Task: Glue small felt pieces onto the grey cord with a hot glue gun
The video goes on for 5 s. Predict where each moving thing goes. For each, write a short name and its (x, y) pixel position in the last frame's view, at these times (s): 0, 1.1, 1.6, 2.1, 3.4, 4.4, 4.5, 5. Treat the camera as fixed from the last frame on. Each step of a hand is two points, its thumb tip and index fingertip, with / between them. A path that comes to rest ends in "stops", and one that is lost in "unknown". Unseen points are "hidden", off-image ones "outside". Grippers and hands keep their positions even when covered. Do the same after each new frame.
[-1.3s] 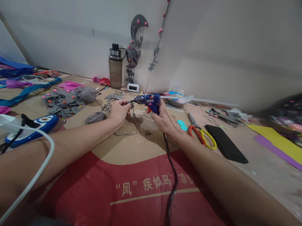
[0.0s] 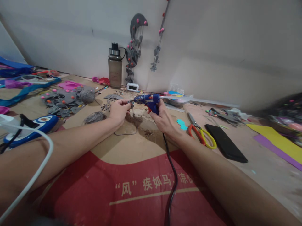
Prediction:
blue hot glue gun: (151, 101) (157, 99) (155, 100) (154, 101) (160, 106) (167, 111) stops
grey cord with small felt pieces: (132, 104) (132, 104) (132, 104) (132, 104) (135, 104) (140, 106) stops
left hand: (132, 104)/(131, 102) (132, 103)/(130, 102) (132, 103)/(131, 102) (132, 103)/(131, 102) (135, 104)/(133, 103) (140, 106)/(138, 105) stops
right hand: (151, 112)/(149, 102) (155, 112)/(156, 103) unknown

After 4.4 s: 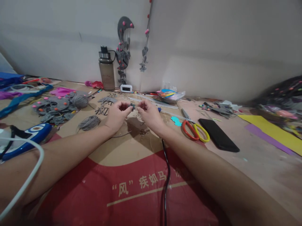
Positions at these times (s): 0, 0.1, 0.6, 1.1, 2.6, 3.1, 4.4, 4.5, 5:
grey cord with small felt pieces: (133, 107) (132, 108) (134, 109) (134, 109) (138, 112) stops
left hand: (133, 107)/(131, 106) (132, 107)/(131, 106) (133, 108)/(133, 107) (134, 108)/(131, 106) (139, 111)/(138, 111) stops

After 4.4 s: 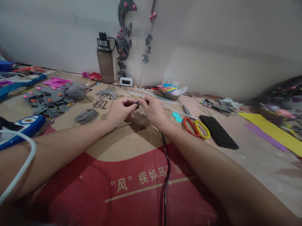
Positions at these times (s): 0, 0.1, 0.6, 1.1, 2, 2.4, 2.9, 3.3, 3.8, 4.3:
left hand: (139, 105)/(138, 105) (139, 105)/(137, 105) (138, 105)/(136, 106) (134, 103)/(131, 103) (140, 105)/(136, 106) (134, 101)/(133, 103) (136, 101)/(135, 103) (137, 102)/(136, 104) (136, 103)/(135, 105) (134, 108)/(139, 103)

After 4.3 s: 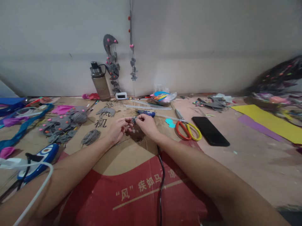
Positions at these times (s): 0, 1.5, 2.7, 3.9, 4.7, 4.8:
left hand: (130, 125)/(134, 120) (129, 122)/(129, 124) (133, 123)/(131, 126) (127, 121)/(126, 123) stops
right hand: (137, 119)/(137, 121) (132, 124)/(133, 127) (133, 122)/(132, 123) (132, 119)/(132, 115) (133, 120)/(133, 123) (133, 121)/(132, 123)

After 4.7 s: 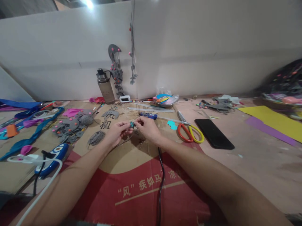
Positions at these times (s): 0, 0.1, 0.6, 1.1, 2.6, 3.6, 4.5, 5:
blue hot glue gun: (151, 116) (151, 116) (151, 116) hidden hidden (134, 118) stops
grey cord with small felt pieces: (132, 125) (131, 125) (123, 121) (104, 112) (118, 118) (120, 120) stops
left hand: (130, 124)/(131, 125) (130, 124)/(130, 125) (123, 119)/(122, 120) (104, 110)/(103, 110) (117, 117)/(116, 119) (120, 118)/(119, 119) stops

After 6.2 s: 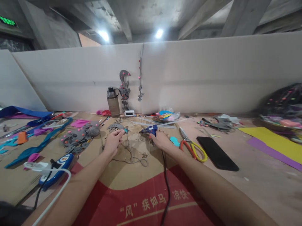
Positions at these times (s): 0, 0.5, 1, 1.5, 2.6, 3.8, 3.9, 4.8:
grey cord with small felt pieces: (126, 131) (126, 131) (125, 130) (128, 132) (129, 134) (128, 138) stops
left hand: (126, 131)/(124, 131) (127, 131)/(126, 132) (123, 130)/(124, 129) (128, 131)/(128, 131) (129, 133)/(129, 135) (124, 131)/(121, 138) unknown
right hand: (151, 133)/(155, 134) (138, 131)/(140, 125) (127, 134)/(130, 129) (132, 131)/(131, 132) (131, 132)/(130, 132) (131, 138)/(131, 139) stops

